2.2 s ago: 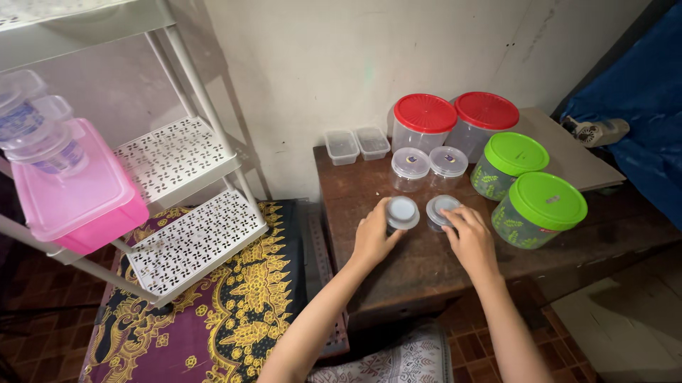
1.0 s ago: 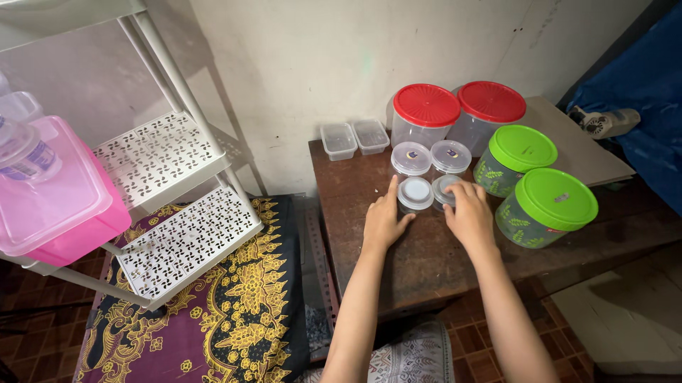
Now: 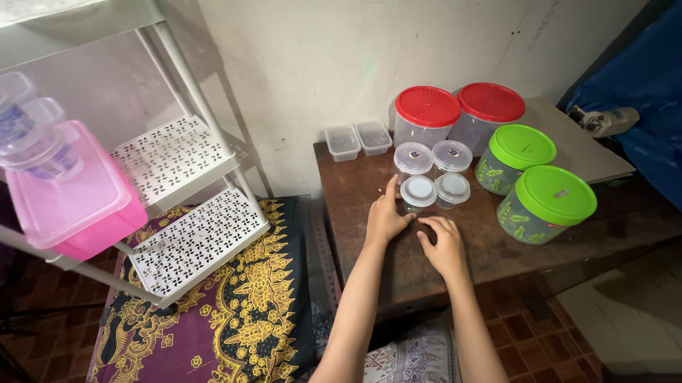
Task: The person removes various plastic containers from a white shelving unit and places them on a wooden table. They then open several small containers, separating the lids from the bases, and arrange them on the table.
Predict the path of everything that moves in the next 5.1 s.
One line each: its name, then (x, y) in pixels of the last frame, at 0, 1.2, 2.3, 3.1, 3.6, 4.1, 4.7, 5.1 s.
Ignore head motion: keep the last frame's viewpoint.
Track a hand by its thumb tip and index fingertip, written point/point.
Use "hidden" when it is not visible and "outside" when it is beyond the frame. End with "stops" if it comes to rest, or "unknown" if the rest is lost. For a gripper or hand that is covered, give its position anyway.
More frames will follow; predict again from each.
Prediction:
small round cup with blue label: (50, 159) (50, 159) (45, 158) (286, 259) (386, 262) (419, 229) (431, 219) (434, 224)
small round cup with blue label: (15, 124) (15, 124) (6, 126) (289, 244) (472, 232) (474, 221) stops
left hand: (414, 219)/(395, 174) (138, 277)/(98, 248) (70, 158)/outside (295, 278)/(263, 233) (392, 286)/(376, 237) (428, 248)/(400, 202) (433, 242)/(410, 206) (430, 242)/(408, 207)
right hand: (420, 233)/(422, 220) (319, 240)/(314, 230) (11, 147)/outside (295, 274)/(295, 256) (458, 250)/(506, 230) (464, 234)/(498, 215) (458, 233)/(503, 212) (455, 233)/(503, 211)

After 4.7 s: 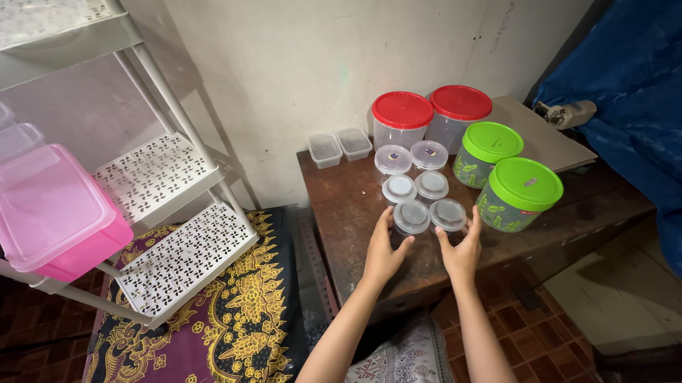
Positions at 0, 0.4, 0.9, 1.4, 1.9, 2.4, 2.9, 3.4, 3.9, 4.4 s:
clear rectangular lidded container: (4, 114) (4, 114) (4, 114) (4, 114) (4, 114) (4, 114) (4, 114) (8, 150) (55, 158) (288, 193)
clear rectangular lidded container: (18, 141) (18, 141) (18, 141) (18, 141) (18, 141) (18, 141) (18, 141) (30, 168) (84, 186) (291, 212)
left hand: (413, 239)/(389, 206) (410, 240)/(387, 208) (407, 240)/(386, 210) (404, 238)/(381, 209) (373, 271)/(348, 240) (32, 220)/outside outside outside (45, 192)/outside (297, 237)/(246, 204)
right hand: (437, 229)/(477, 206) (435, 229)/(476, 204) (438, 233)/(476, 206) (445, 238)/(479, 205) (457, 244)/(482, 216) (237, 215)/(213, 206) (21, 112)/(49, 114) (9, 124)/(26, 120) (98, 144)/(108, 129) (319, 195)/(313, 182)

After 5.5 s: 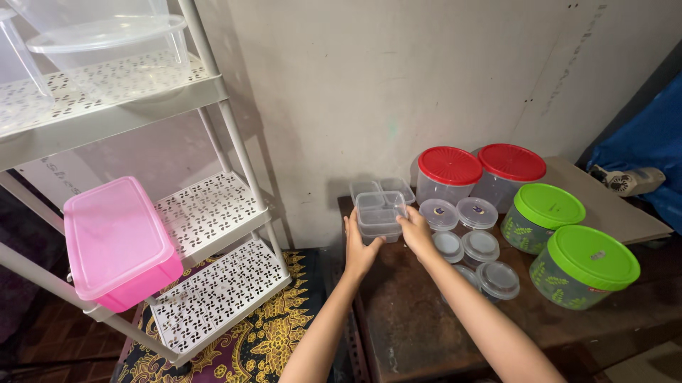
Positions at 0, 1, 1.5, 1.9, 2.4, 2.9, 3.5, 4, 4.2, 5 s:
clear rectangular lidded container: (380, 209) (390, 265) (393, 252) (396, 249) stops
left hand: (383, 238)/(356, 206) (394, 286)/(355, 250) (385, 277)/(366, 240) (388, 274)/(368, 239) (389, 277)/(369, 241) (396, 279)/(366, 244) (386, 316)/(370, 288) outside/(371, 345) outside/(366, 382) (119, 284)/(95, 297)
right hand: (399, 217)/(398, 208) (412, 258)/(412, 238) (383, 274)/(394, 256) (380, 266)/(396, 253) (379, 277)/(393, 251) (388, 303)/(394, 280) (391, 305)/(388, 296) (382, 318)/(378, 307) (381, 328)/(378, 316) (182, 254)/(191, 231)

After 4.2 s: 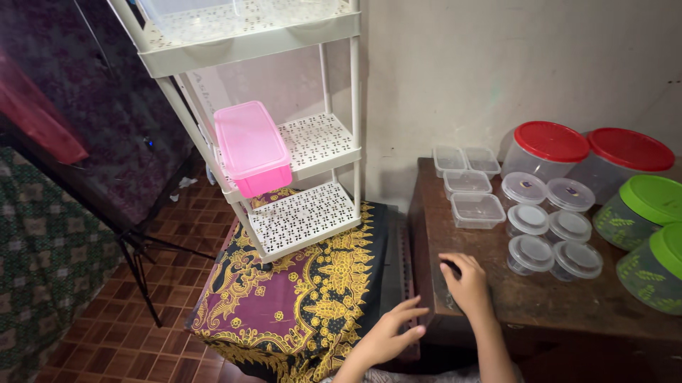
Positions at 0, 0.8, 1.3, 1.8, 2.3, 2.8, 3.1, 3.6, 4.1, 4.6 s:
long pink lidded box: (253, 149) (252, 145) (257, 145) (341, 231) (371, 282) (389, 257) (391, 251) (397, 238) (399, 232) (362, 207)
left hand: (420, 331)/(422, 303) (250, 169)/(229, 178) (266, 177)/(245, 182) (335, 309)/(317, 277) (352, 344)/(344, 315) (370, 304)/(364, 280) (378, 304)/(366, 277) (382, 302)/(368, 278) (380, 304)/(364, 282) (346, 324)/(327, 299)
right hand: (444, 267)/(443, 257) (293, 160)/(300, 146) (296, 173)/(296, 159) (369, 297)/(378, 266) (390, 331)/(395, 312) (403, 300)/(409, 286) (405, 300)/(413, 287) (404, 305)/(418, 292) (386, 343)/(409, 311) (390, 352)/(381, 330)

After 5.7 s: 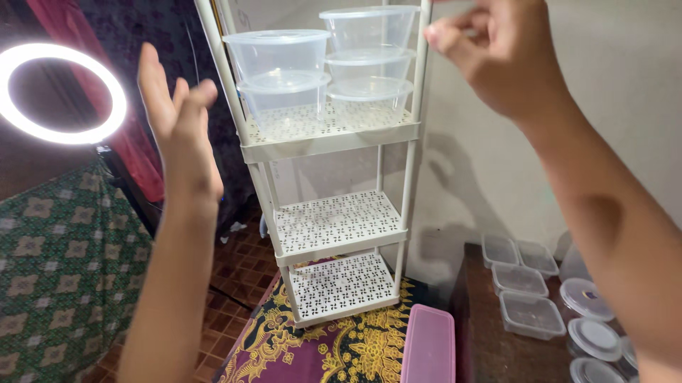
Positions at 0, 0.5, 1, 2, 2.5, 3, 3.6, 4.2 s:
round clear lidded tub: (278, 59) (278, 59) (273, 59) (337, 255) (415, 362) (390, 366) (370, 335) (369, 316)
left hand: (203, 93)/(146, 53) (225, 43)/(220, 37) (259, 54)/(254, 38) (318, 313)/(279, 251) (381, 382)/(369, 341) (356, 379)/(352, 353) (356, 370)/(339, 343) (366, 349)/(346, 333)
right hand: (435, 34)/(440, 26) (319, 18)/(326, 14) (312, 40)/(327, 35) (418, 244)/(395, 218) (454, 381)/(453, 359) outside/(437, 375) outside/(405, 357) (377, 366)/(386, 336)

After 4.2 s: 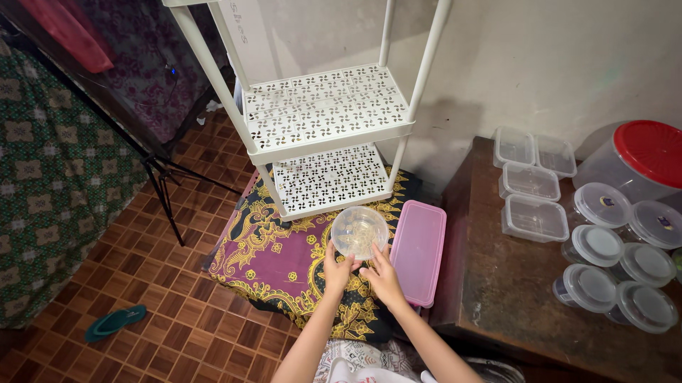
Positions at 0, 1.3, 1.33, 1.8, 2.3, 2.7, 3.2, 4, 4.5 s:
round clear tub with sticker: outside outside outside outside outside outside outside (409, 146) (319, 287)
left hand: (352, 254)/(332, 237) (360, 250)/(347, 222) (359, 247)/(345, 218) (298, 85)/(208, 4) outside outside outside (351, 231)/(295, 143) (304, 299)/(286, 278)
right hand: (362, 270)/(373, 242) (374, 277)/(369, 247) (374, 277)/(369, 246) (430, 149)/(452, 89) outside outside outside (508, 188)/(511, 135) (356, 301)/(362, 267)

